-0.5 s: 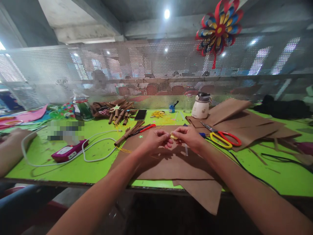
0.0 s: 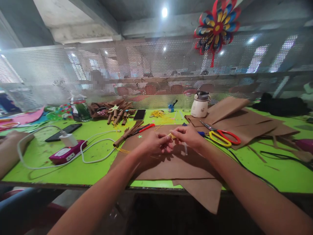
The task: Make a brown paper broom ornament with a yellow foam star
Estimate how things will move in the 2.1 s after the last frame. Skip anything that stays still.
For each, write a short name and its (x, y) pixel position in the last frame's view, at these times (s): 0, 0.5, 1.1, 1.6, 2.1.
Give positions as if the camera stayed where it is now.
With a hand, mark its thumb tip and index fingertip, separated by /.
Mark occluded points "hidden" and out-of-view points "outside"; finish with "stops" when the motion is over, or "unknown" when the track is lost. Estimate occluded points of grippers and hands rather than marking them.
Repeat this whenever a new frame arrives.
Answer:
yellow foam star: (172, 136) (173, 132) (174, 130) (177, 133) (174, 130)
right hand: (170, 133)/(172, 138) (171, 133)/(175, 138) (170, 132)/(175, 137) (169, 136)/(172, 138) (170, 134)/(168, 127)

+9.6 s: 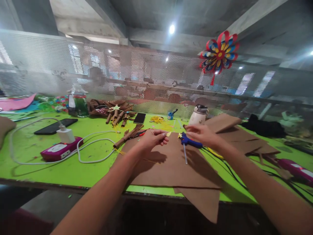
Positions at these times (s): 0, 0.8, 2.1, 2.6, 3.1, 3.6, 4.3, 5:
yellow foam star: (169, 134) (172, 139) (175, 139) (175, 141) (172, 144) stops
left hand: (169, 134)/(170, 136) (173, 140)/(171, 143) (176, 147)/(177, 146) (177, 145)/(173, 143) (173, 142)/(170, 146) (173, 145)/(173, 138) (171, 142)/(169, 143) (170, 142)/(167, 139)
right hand: (189, 134)/(186, 130) (172, 138)/(173, 141) (177, 135)/(179, 142) (174, 136)/(178, 144) (173, 137)/(178, 146) (172, 143)/(176, 147) (172, 147)/(176, 149) (171, 143)/(172, 143)

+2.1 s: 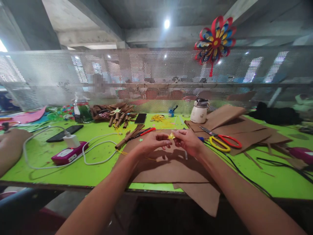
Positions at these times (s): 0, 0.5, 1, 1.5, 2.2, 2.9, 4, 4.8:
yellow foam star: (172, 136) (172, 138) (168, 141) (168, 142) (166, 144) (167, 143) (165, 137) (165, 140)
left hand: (172, 144)/(174, 142) (173, 142)/(170, 141) (170, 139)/(167, 144) (170, 142)/(170, 136) (168, 140)/(167, 141) (167, 140)/(165, 137) unknown
right hand: (172, 132)/(176, 139) (169, 133)/(175, 141) (168, 135)/(175, 143) (168, 140)/(173, 144) (169, 144)/(173, 145) (169, 140)/(170, 141) (169, 135)/(170, 140) (170, 138)/(171, 137)

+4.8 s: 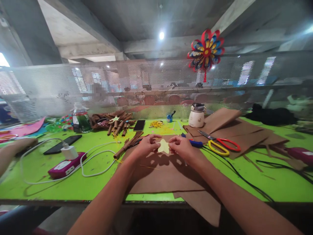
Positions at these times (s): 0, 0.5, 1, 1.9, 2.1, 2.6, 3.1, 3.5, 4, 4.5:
yellow foam star: (164, 147) (164, 149) (164, 150) (163, 147) (163, 144) (163, 144) (161, 141) (161, 143) (165, 151) (169, 159)
left hand: (162, 146)/(162, 138) (161, 150)/(160, 144) (159, 152)/(159, 147) (164, 148)/(163, 150) (162, 146)/(163, 150) (162, 142)/(164, 147) (161, 139)/(162, 145) (162, 142)/(163, 145) unknown
right hand: (168, 145)/(169, 143) (169, 150)/(166, 145) (170, 151)/(166, 146) (166, 147)/(167, 142) (165, 146)/(167, 141) (161, 140)/(164, 143) (161, 140)/(163, 142) (160, 141)/(161, 145) (156, 130)/(158, 129) (151, 134)/(151, 132)

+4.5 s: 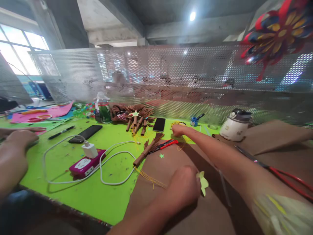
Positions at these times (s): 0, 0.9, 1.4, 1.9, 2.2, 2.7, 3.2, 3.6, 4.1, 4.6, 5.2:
yellow foam star: (203, 183) (202, 176) (202, 176) (205, 180) (204, 182) (205, 185) (197, 161) (211, 182) (212, 179) (202, 161) (182, 143)
blue hot glue gun: (255, 180) (255, 180) (255, 180) (255, 180) (255, 180) (255, 180) (255, 180) (255, 180) (233, 165) (222, 157) (224, 155)
left hand: (197, 179)/(197, 183) (196, 176)/(199, 178) (199, 177)/(203, 177) (201, 179)/(204, 182) (198, 178)/(200, 182) (200, 179)/(200, 185) (197, 165)/(198, 164) (209, 182)/(209, 179) (208, 173)/(207, 176) (197, 161)/(196, 167) (181, 146)/(177, 151)
right hand: (173, 137)/(173, 133) (183, 138)/(182, 138) (193, 153)/(190, 152) (194, 157)/(192, 157) (198, 156)/(193, 154) (195, 162)/(191, 162) (203, 159)/(202, 158) (221, 177)/(218, 176) (225, 162)/(216, 157) (236, 164)/(228, 158) (228, 162)/(226, 155)

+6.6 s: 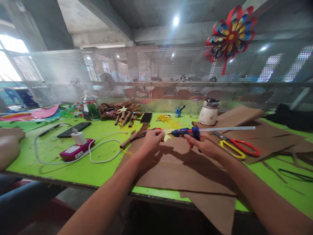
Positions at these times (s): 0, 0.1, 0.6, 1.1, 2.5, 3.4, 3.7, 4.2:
yellow foam star: (167, 135) (167, 135) (167, 135) (167, 135) (169, 133) (173, 135) (178, 139) (178, 139)
blue hot glue gun: (188, 133) (188, 133) (189, 132) (188, 132) (198, 139) (219, 144) stops
left hand: (165, 134)/(163, 140) (165, 134)/(164, 140) (165, 134)/(164, 141) (164, 135)/(163, 141) (165, 132)/(165, 137) (173, 137)/(175, 137) (177, 139)/(179, 141) (177, 139)/(180, 142)
right hand: (185, 136)/(189, 145) (185, 136)/(189, 145) (185, 136)/(185, 143) (186, 136)/(187, 145) (201, 142)/(198, 138) (181, 136)/(180, 137) (180, 137)/(180, 140) (179, 138)/(180, 139)

